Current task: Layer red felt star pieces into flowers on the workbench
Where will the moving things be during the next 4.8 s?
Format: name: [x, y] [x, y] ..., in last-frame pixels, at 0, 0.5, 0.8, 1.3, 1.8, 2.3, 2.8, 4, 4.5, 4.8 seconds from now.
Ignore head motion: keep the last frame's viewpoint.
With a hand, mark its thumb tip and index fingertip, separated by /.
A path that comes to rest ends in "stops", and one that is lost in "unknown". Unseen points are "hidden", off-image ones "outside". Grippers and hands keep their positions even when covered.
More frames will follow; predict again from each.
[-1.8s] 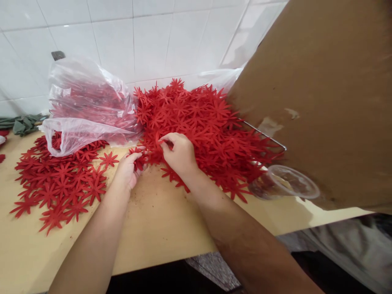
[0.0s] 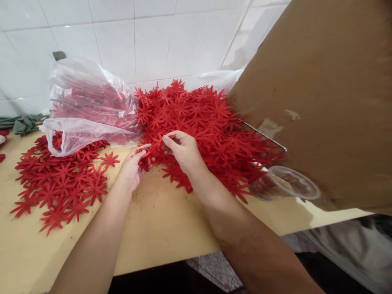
stack of red felt stars: [145, 159] [145, 160] [147, 161] [148, 160] [148, 160] [143, 159] [145, 155] [146, 151] [140, 159] [143, 155]
red felt star: [158, 143] [161, 140] [154, 143] [204, 122] hidden hidden hidden hidden hidden hidden
red felt star: hidden hidden hidden hidden [154, 146] [161, 140] [150, 147] [154, 144] [170, 140] hidden
left hand: [146, 153]/[149, 145] [151, 151]/[150, 148] [157, 154]/[153, 153] [155, 153]/[153, 158] [152, 150]/[154, 156] [152, 150]/[149, 152] [156, 149]/[151, 154] [154, 152]/[151, 155] [130, 143]/[144, 148] [129, 142]/[147, 146]
right hand: [161, 136]/[165, 140] [162, 135]/[166, 140] [155, 141]/[160, 144] [191, 123]/[200, 115] [154, 146]/[158, 146] [162, 142]/[164, 135] [151, 146]/[156, 150] [155, 143]/[155, 140] [161, 143]/[163, 133] [144, 158]/[142, 157]

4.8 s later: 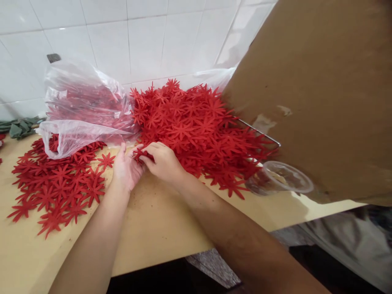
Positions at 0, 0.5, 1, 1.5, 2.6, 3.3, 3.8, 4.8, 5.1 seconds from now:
red felt star: hidden hidden [146, 149] [172, 133] hidden hidden hidden hidden hidden
red felt star: hidden hidden hidden hidden hidden [147, 150] [162, 138] hidden hidden
left hand: [125, 142]/[143, 146] [145, 148]/[151, 148] [137, 150]/[142, 148] [128, 150]/[132, 149] [139, 150]/[144, 149] [141, 147]/[144, 146] [140, 152]/[141, 150] [136, 145]/[146, 149] [143, 147]/[148, 148]
right hand: [141, 157]/[139, 157] [143, 154]/[152, 157] [149, 147]/[150, 152] [174, 129]/[174, 130] [141, 158]/[141, 156] [144, 152]/[146, 152] [161, 136]/[166, 135] [143, 154]/[144, 158] [143, 153]/[150, 158]

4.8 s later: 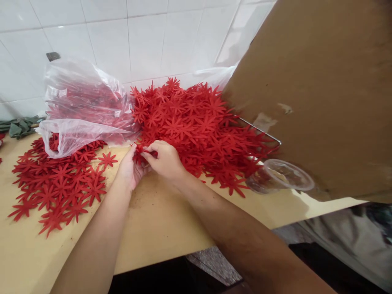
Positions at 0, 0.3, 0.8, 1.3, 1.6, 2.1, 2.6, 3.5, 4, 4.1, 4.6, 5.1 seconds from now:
stack of red felt stars: [140, 153] [141, 152] [139, 152] [137, 152] [136, 153] [138, 152] [139, 153] [141, 154] [139, 154] [138, 153] [129, 151] [136, 151]
red felt star: hidden hidden hidden [145, 146] [147, 146] [178, 127] [189, 123] hidden hidden hidden hidden hidden
red felt star: hidden hidden hidden hidden hidden hidden hidden hidden hidden hidden [146, 147] [154, 139]
left hand: [137, 144]/[147, 148] [144, 146]/[149, 147] [141, 150]/[144, 148] [141, 150]/[145, 146] [140, 151]/[143, 147] [140, 150]/[142, 149] [141, 149]/[144, 149] [141, 148]/[148, 147] [140, 150]/[143, 150] [139, 149]/[142, 150] [130, 148]/[131, 149] [139, 150]/[139, 147]
right hand: [143, 153]/[145, 157] [143, 152]/[151, 156] [143, 151]/[145, 154] [147, 144]/[149, 148] [152, 139]/[153, 142] [180, 124]/[184, 123] [184, 126]/[184, 118] [145, 153]/[147, 157] [144, 156]/[145, 158] [142, 155]/[146, 158] [148, 144]/[150, 145] [155, 138]/[160, 135]

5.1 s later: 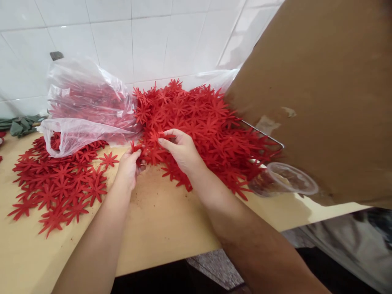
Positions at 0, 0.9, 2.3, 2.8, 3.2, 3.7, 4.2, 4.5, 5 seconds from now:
stack of red felt stars: [138, 152] [129, 150] [137, 155] [144, 154] [144, 152] stops
red felt star: [157, 140] [169, 138] [168, 146] [161, 147] [196, 125] hidden hidden hidden hidden
left hand: [141, 150]/[141, 147] [140, 145]/[137, 151] [136, 146]/[142, 148] [154, 145]/[153, 154] [157, 149]/[150, 155] [134, 143]/[149, 143] [137, 142]/[155, 142] [145, 150]/[149, 148] [142, 149]/[144, 148]
right hand: [158, 139]/[163, 136] [171, 130]/[173, 132] [168, 134]/[168, 136] [159, 143]/[158, 143] [185, 125]/[192, 116] [145, 156]/[145, 146] [148, 152]/[150, 157] [146, 154]/[152, 158] [148, 156]/[153, 158]

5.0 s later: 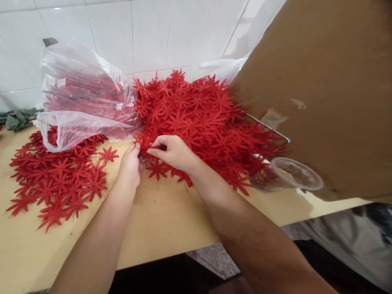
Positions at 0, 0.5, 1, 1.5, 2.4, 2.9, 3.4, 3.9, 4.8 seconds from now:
stack of red felt stars: [143, 145] [142, 141] [145, 146] [143, 145] [134, 138] [136, 143] [135, 141] [136, 140] [138, 141]
red felt star: hidden hidden hidden [157, 133] [150, 141] [154, 139] [150, 143] [159, 135] [152, 142]
left hand: [141, 143]/[144, 142] [151, 148]/[151, 143] [159, 153]/[157, 141] [153, 147]/[152, 139] [134, 141]/[136, 143] [144, 143]/[142, 136] [143, 137]/[144, 139] [143, 140]/[142, 140] [144, 141]/[144, 140]
right hand: [147, 151]/[153, 153] [150, 147]/[145, 144] [145, 147]/[151, 148] [161, 131]/[163, 138] [153, 137]/[159, 145] [154, 135]/[162, 141] [151, 141]/[154, 146] [159, 134]/[163, 135] [153, 137]/[163, 145]

